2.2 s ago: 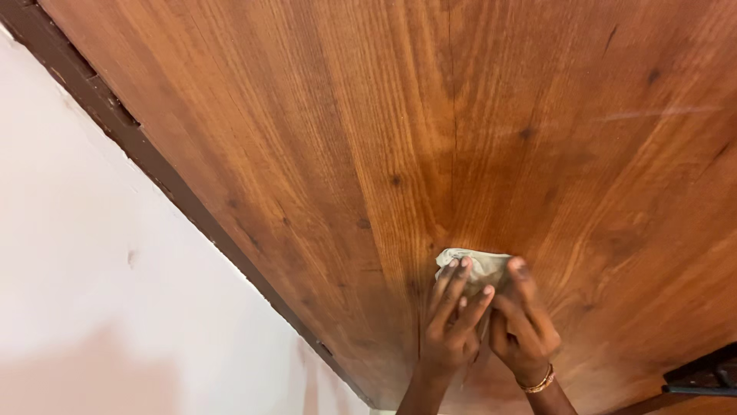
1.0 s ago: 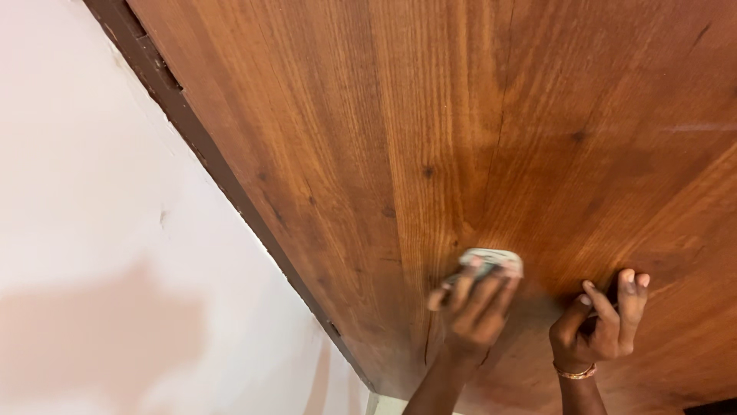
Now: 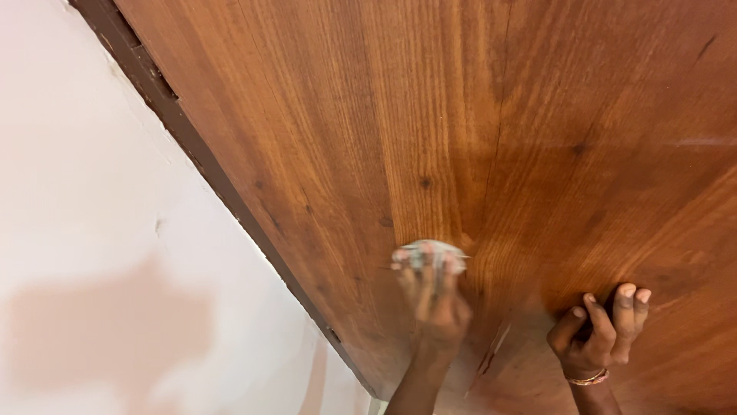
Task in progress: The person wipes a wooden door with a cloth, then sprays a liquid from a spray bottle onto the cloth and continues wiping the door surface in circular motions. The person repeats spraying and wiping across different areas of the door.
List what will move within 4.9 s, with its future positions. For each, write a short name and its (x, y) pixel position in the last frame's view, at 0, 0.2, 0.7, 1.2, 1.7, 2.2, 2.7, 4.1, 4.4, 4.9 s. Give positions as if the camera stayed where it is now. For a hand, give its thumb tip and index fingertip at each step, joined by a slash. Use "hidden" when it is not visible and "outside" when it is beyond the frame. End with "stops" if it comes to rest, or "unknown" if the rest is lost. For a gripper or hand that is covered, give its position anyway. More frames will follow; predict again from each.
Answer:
off-white cleaning cloth: (430, 256) (386, 241) (528, 257) (363, 251) (495, 255) (401, 275) (533, 271) (373, 252) (361, 260) (559, 290)
left hand: (447, 275)/(449, 251) (401, 258)/(398, 232) (545, 278)/(566, 260) (387, 261)/(369, 239) (510, 277)/(514, 252) (410, 294)/(412, 272) (543, 289)/(558, 276) (386, 264)/(383, 247) (377, 273)/(365, 252) (563, 313)/(579, 303)
right hand: (587, 308)/(590, 296) (586, 307)/(590, 295) (582, 297)/(586, 285) (582, 303)/(582, 287) (582, 301)/(580, 285) (585, 298)/(572, 289) (582, 307)/(572, 290) (577, 326)/(565, 303) (571, 325)/(565, 302) (567, 329)/(567, 311)

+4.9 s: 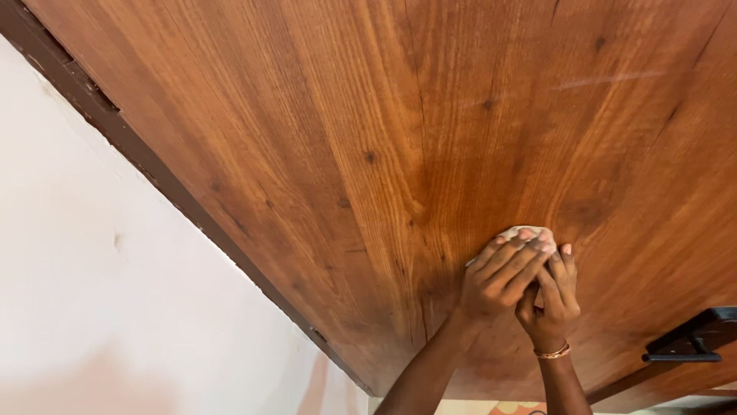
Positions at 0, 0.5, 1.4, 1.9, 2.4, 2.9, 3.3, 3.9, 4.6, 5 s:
off-white cleaning cloth: (525, 240) (365, 264) (458, 247) (631, 244) (473, 241) (660, 226) (447, 250) (677, 230) (543, 141) (577, 250)
left hand: (533, 261)/(544, 247) (384, 276)/(372, 257) (429, 269)/(431, 253) (435, 261)/(420, 239) (433, 264)/(423, 241) (434, 265)/(421, 241) (429, 270)/(423, 242) (432, 267)/(422, 241) (422, 270)/(418, 246) (416, 272)/(411, 248)
right hand: (540, 274)/(536, 258) (534, 279)/(529, 257) (458, 261)/(450, 245) (619, 246)/(653, 228) (475, 259)/(465, 244) (614, 244)/(666, 216) (436, 277)/(432, 257) (621, 250)/(678, 221) (531, 189)/(524, 157) (550, 269)/(578, 244)

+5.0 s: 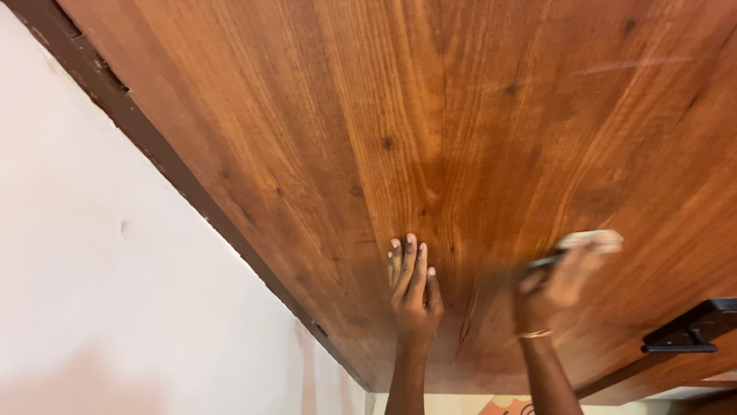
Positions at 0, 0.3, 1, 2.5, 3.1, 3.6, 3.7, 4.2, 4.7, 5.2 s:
off-white cleaning cloth: (585, 244) (409, 194) (577, 198) (467, 181) (554, 329) outside outside outside outside outside
left hand: (425, 268)/(420, 245) (371, 267)/(355, 247) (372, 239)/(358, 217) (377, 215)/(374, 190) (484, 312)/(472, 283) outside/(667, 410) outside outside outside outside
right hand: (558, 264)/(586, 239) (423, 224)/(405, 204) (544, 226)/(576, 182) (459, 215)/(452, 187) (566, 343)/(559, 316) outside outside outside outside outside

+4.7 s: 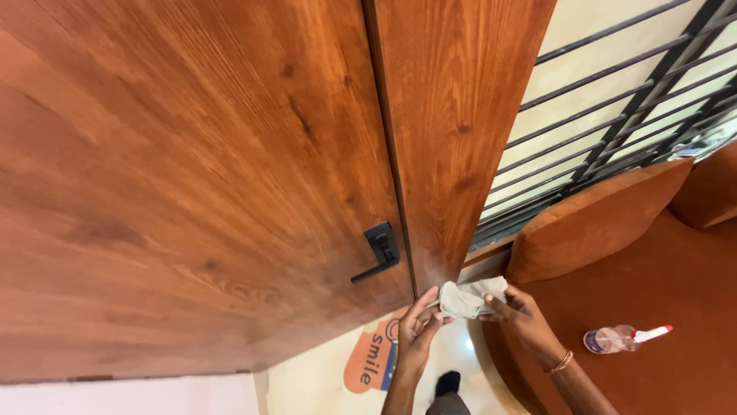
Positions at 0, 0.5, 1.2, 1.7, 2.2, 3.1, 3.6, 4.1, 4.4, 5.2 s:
off-white cleaning cloth: (472, 299) (574, 289) (569, 327) (571, 334) stops
clear spray bottle with red and white nozzle: (617, 339) (617, 339) (617, 339) (617, 339) (616, 305) (663, 352) (724, 356) (626, 327) (593, 321) (558, 304)
left hand: (443, 315)/(438, 290) (565, 315)/(536, 289) (570, 346)/(550, 331) (564, 344)/(545, 329) (610, 321)/(592, 292) (669, 361)/(626, 341) (702, 350)/(645, 338) (624, 337)/(571, 314) (599, 334)/(547, 303) (568, 312)/(513, 292)
right hand: (489, 297)/(478, 292) (587, 283)/(572, 277) (576, 320)/(566, 310) (572, 334)/(565, 316) (606, 314)/(614, 290) (666, 365)/(646, 328) (714, 340)/(676, 294) (620, 313)/(597, 272) (589, 310)/(576, 261) (547, 303)/(528, 252)

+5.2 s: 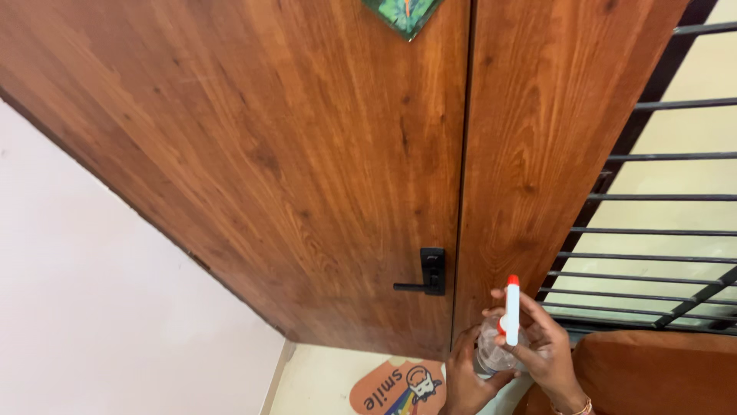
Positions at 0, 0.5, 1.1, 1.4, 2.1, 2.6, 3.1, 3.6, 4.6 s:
clear spray bottle with red and white nozzle: (502, 341) (503, 347) (519, 364) (529, 373) (547, 409) outside outside outside outside
left hand: (521, 372)/(483, 325) (520, 380)/(481, 333) (522, 399)/(502, 344) (533, 404)/(509, 351) outside/(521, 386) outside outside outside outside
right hand: (497, 340)/(509, 289) (491, 340)/(496, 299) (510, 365)/(520, 310) (526, 390)/(541, 329) outside/(548, 399) outside outside outside outside

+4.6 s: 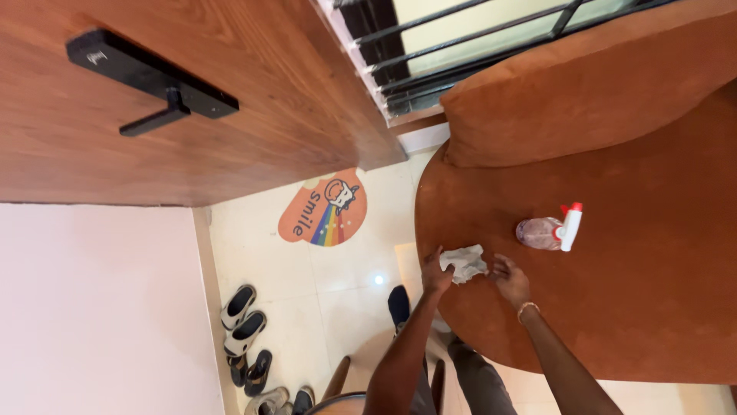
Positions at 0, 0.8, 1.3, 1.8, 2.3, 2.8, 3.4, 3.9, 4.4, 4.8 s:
off-white cleaning cloth: (464, 264) (431, 262) (282, 305) (226, 244) (232, 9) outside outside hidden outside hidden
left hand: (457, 261)/(441, 237) (423, 267)/(416, 248) (289, 293)/(280, 254) (217, 242)/(200, 183) (96, 84)/(41, 17) outside outside outside outside outside
right hand: (485, 269)/(493, 249) (454, 261)/(458, 240) (355, 278)/(361, 233) (349, 205)/(340, 185) (362, 51)/(361, 20) (202, 11)/outside outside outside outside outside

